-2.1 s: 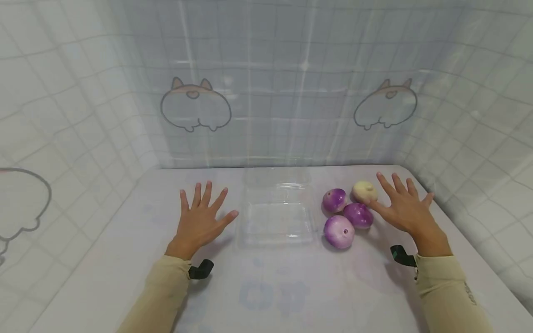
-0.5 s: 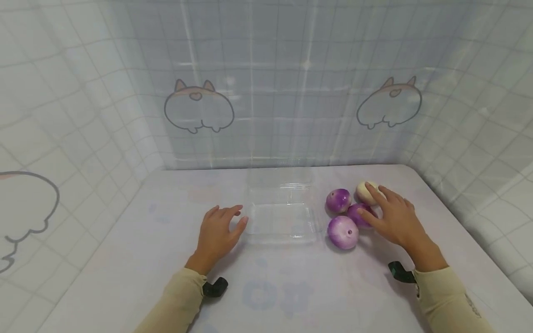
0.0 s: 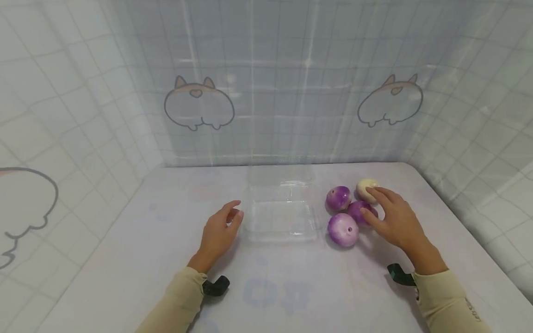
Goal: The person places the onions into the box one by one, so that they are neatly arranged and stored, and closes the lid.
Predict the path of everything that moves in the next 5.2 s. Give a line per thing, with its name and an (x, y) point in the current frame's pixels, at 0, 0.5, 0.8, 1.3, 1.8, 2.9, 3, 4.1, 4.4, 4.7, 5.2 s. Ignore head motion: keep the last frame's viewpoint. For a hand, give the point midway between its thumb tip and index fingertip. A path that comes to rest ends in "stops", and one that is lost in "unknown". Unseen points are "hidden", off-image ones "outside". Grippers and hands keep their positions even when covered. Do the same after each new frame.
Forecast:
purple onion with pale underside: (342, 229) (342, 229) (342, 229) (341, 229) (338, 230) (339, 226) (340, 225) (343, 215) (344, 212) stops
right hand: (360, 202) (347, 210) (340, 213) (334, 222) (327, 228) (329, 224) (330, 223) (335, 215) (337, 211) stops

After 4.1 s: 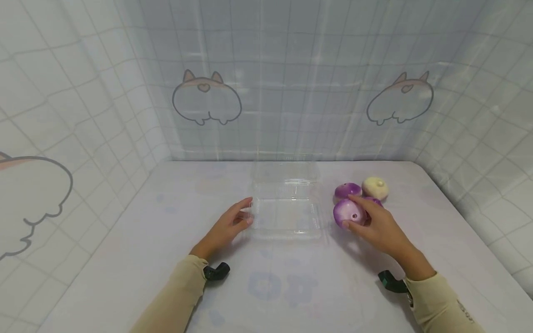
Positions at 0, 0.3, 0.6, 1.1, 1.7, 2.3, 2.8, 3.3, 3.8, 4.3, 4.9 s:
purple onion with pale underside: (349, 214) (350, 210) (348, 209) (347, 209) (348, 208) (347, 208) (349, 207) (348, 207) (345, 198) (335, 193) (331, 190)
right hand: (341, 213) (343, 209) (342, 208) (342, 208) (343, 207) (345, 206) (348, 204) (343, 203) (343, 194) (332, 187) (324, 180)

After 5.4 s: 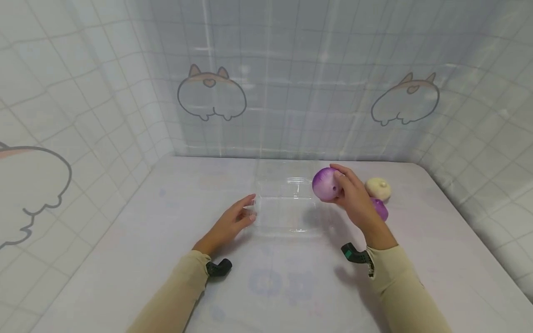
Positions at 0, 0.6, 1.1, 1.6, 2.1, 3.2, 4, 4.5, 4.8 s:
purple onion with pale underside: (327, 184) (325, 181) (319, 183) (314, 187) (307, 188) (295, 182) (286, 179) (284, 182) (279, 186)
right hand: (326, 169) (323, 169) (318, 173) (309, 178) (300, 181) (286, 179) (280, 172) (276, 175) (270, 180)

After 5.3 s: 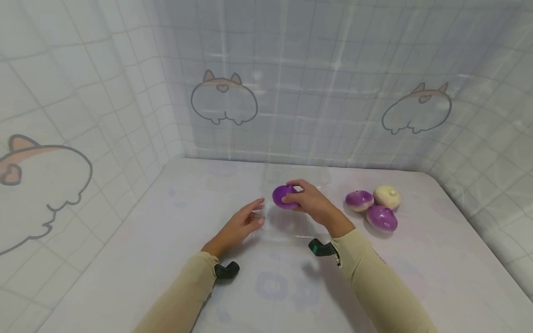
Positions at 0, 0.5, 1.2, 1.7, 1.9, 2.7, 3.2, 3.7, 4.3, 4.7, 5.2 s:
right hand: (277, 192) (276, 192) (272, 198) (268, 196) (270, 192) (274, 198) (277, 199) (278, 199) (285, 195) (292, 196) (304, 196)

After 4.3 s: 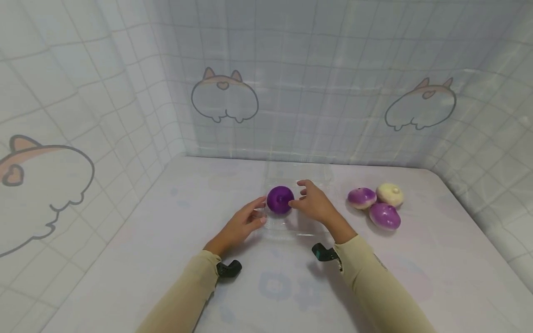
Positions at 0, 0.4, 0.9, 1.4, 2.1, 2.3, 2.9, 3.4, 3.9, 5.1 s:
right hand: (286, 193) (294, 194) (306, 195) (331, 196) (365, 191) (375, 190) (397, 193) (396, 200) (392, 206) (389, 213)

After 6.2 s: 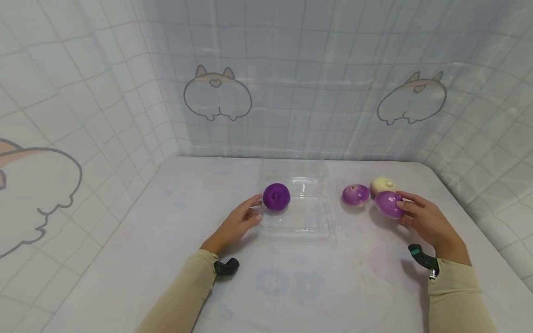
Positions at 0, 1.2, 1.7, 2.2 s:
glossy flattish purple onion: (391, 205) (392, 195) (388, 193) (376, 193)
right hand: (392, 198) (395, 188) (391, 185) (378, 187)

